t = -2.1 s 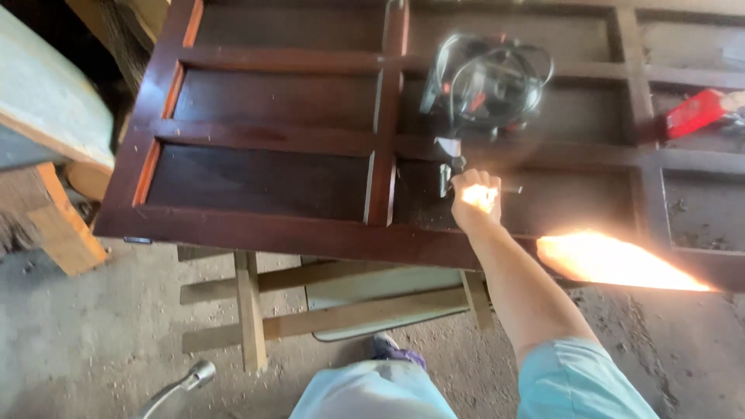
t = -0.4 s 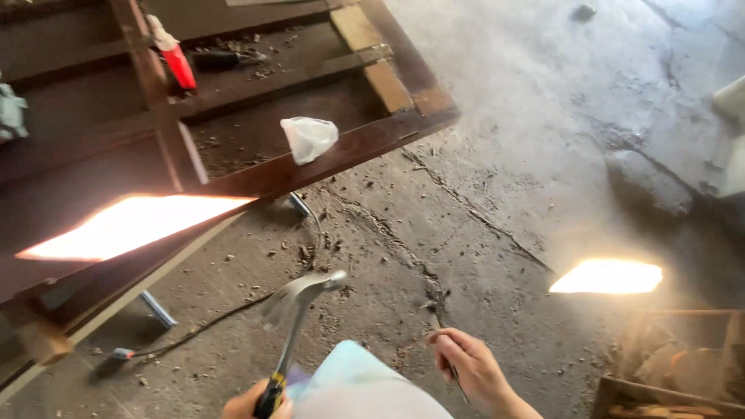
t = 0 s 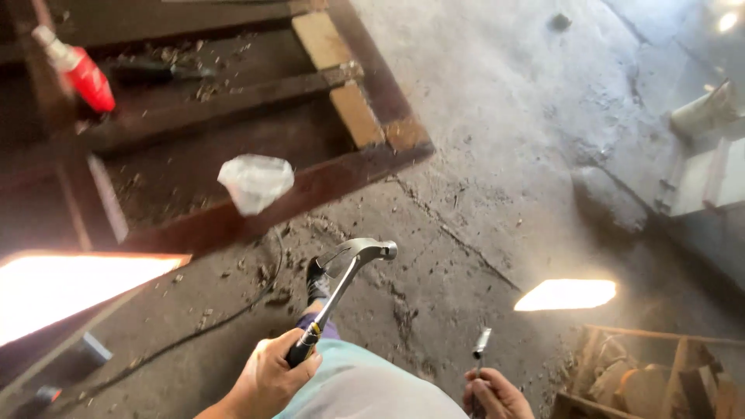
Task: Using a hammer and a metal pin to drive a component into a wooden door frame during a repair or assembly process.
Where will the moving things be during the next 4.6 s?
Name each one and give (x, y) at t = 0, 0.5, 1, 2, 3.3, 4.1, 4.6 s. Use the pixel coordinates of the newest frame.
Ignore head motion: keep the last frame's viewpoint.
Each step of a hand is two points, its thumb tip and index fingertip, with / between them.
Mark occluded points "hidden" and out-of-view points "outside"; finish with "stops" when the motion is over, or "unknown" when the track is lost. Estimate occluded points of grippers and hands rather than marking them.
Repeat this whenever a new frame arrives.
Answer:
claw hammer with black and yellow grip: (327, 308) (319, 167) (352, 197) (430, 246) (423, 244) (415, 232) (415, 232)
metal T-shaped socket wrench: (478, 363) (431, 150) (369, 93) (350, 131) stops
left hand: (317, 359)/(293, 366) (320, 198)/(308, 204) (381, 212)/(383, 222) (462, 237)/(463, 244) (452, 234)/(452, 242) (445, 225)/(446, 232) (446, 224)/(447, 231)
right hand: (476, 379)/(466, 379) (431, 164)/(426, 166) (373, 98)/(378, 104) (364, 127)/(357, 134) (366, 127)/(361, 133) stops

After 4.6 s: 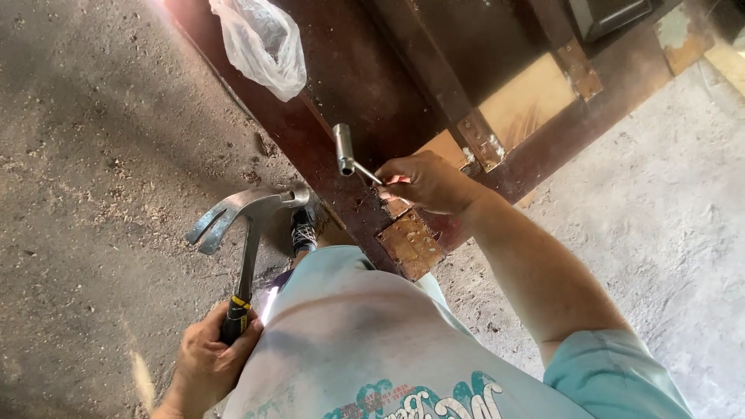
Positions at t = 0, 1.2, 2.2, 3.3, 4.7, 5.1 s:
claw hammer with black and yellow grip: (244, 283) (250, 276) (253, 268) (258, 220) (269, 235) (257, 240)
metal T-shaped socket wrench: (363, 171) (370, 161) (370, 162) (369, 168) (378, 171) (405, 150)
left hand: (257, 326)/(251, 328) (261, 318)/(253, 322) (262, 313)/(253, 315) (257, 270)/(259, 277) (265, 285)/(261, 290) (260, 293)/(252, 303)
right hand: (382, 193)/(377, 186) (387, 192)/(390, 189) (384, 192)/(393, 186) (384, 195)/(385, 185) (389, 191)/(386, 186) (400, 189)/(403, 184)

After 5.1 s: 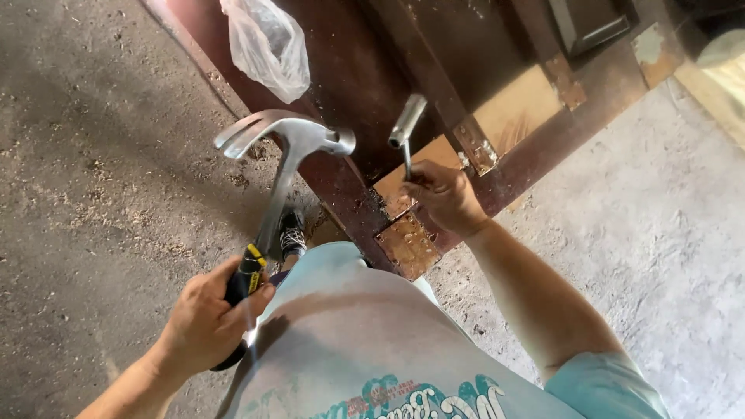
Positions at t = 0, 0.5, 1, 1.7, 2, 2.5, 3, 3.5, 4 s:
claw hammer with black and yellow grip: (262, 239) (244, 249) (245, 247) (242, 247) (246, 256) (252, 259) (254, 254) (256, 250) (273, 211)
metal T-shaped socket wrench: (407, 151) (405, 192) (386, 197) (431, 173) (406, 164) (394, 162) (396, 165) (396, 163) (398, 172)
left hand: (265, 291)/(256, 302) (248, 297)/(236, 309) (234, 295)/(227, 296) (231, 293)/(223, 295) (240, 302)/(228, 304) (249, 308)/(237, 312) (252, 300)/(243, 302) (254, 295)/(249, 290) (260, 261)/(234, 269)
right hand: (402, 189)/(405, 185) (425, 215)/(419, 207) (410, 219)/(407, 208) (410, 200)/(416, 203) (397, 191)/(403, 186) (390, 189)/(401, 180) stops

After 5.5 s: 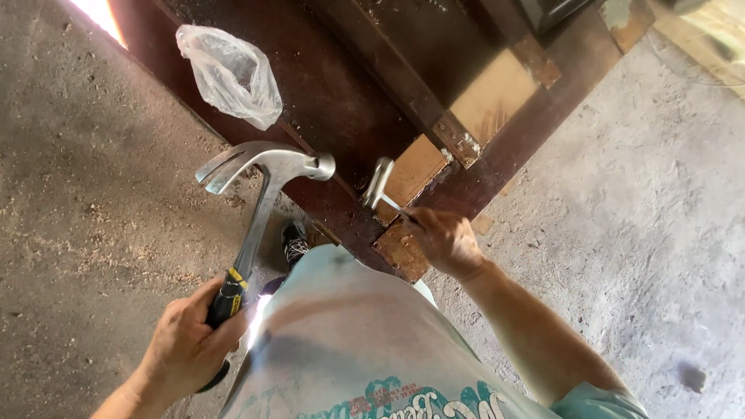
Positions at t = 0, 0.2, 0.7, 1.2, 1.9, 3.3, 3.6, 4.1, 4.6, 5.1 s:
claw hammer with black and yellow grip: (242, 265) (238, 268) (245, 274) (261, 268) (288, 144) stops
metal T-shaped socket wrench: (390, 201) (380, 214) (366, 223) (368, 224) (402, 265) (352, 182) (395, 142) (368, 117) (364, 130) (364, 130)
left hand: (242, 312)/(231, 320) (241, 315)/(231, 321) (245, 320)/(241, 324) (258, 311)/(244, 318) (276, 184)/(258, 157) (262, 274)/(265, 251) (238, 278)/(243, 260) (199, 261)/(206, 237) (242, 87)/(252, 91) (243, 107)/(234, 103)
right hand: (412, 220)/(404, 215) (399, 227)/(398, 206) (391, 240)/(397, 228) (403, 244)/(405, 245) (430, 286)/(431, 280) (372, 220)/(369, 209) (394, 183)/(392, 167) (350, 157)/(364, 127) (334, 253)/(330, 240) (396, 278)/(390, 266)

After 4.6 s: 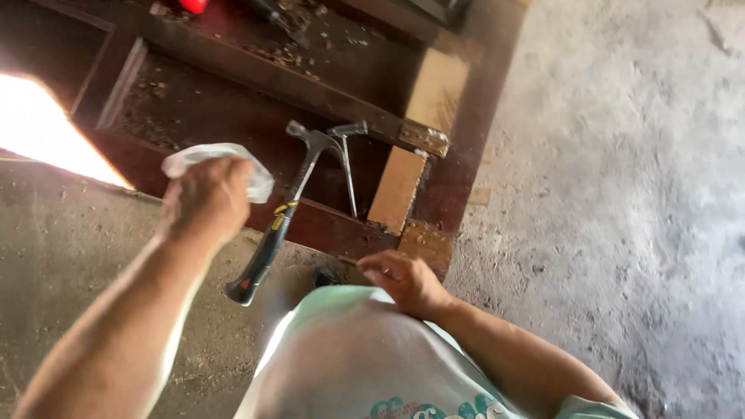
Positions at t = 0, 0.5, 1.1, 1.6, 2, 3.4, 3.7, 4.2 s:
small translucent plastic bag: (227, 166) (228, 184) (234, 191) (235, 190) (248, 149) hidden hidden hidden
left hand: (238, 177)/(246, 177) (243, 192)/(234, 192) (231, 174)/(241, 172) (221, 185)/(224, 181) (239, 120)/(239, 116) (465, 299)/(460, 296) (459, 277)/(457, 278) (437, 279)/(436, 267)
right hand: (365, 274)/(358, 265) (427, 273)/(417, 265) (447, 274)/(439, 265) (446, 276)/(438, 269) (447, 279)/(436, 270) (476, 314)/(477, 312) (471, 284)/(467, 283) (409, 196)/(408, 197)

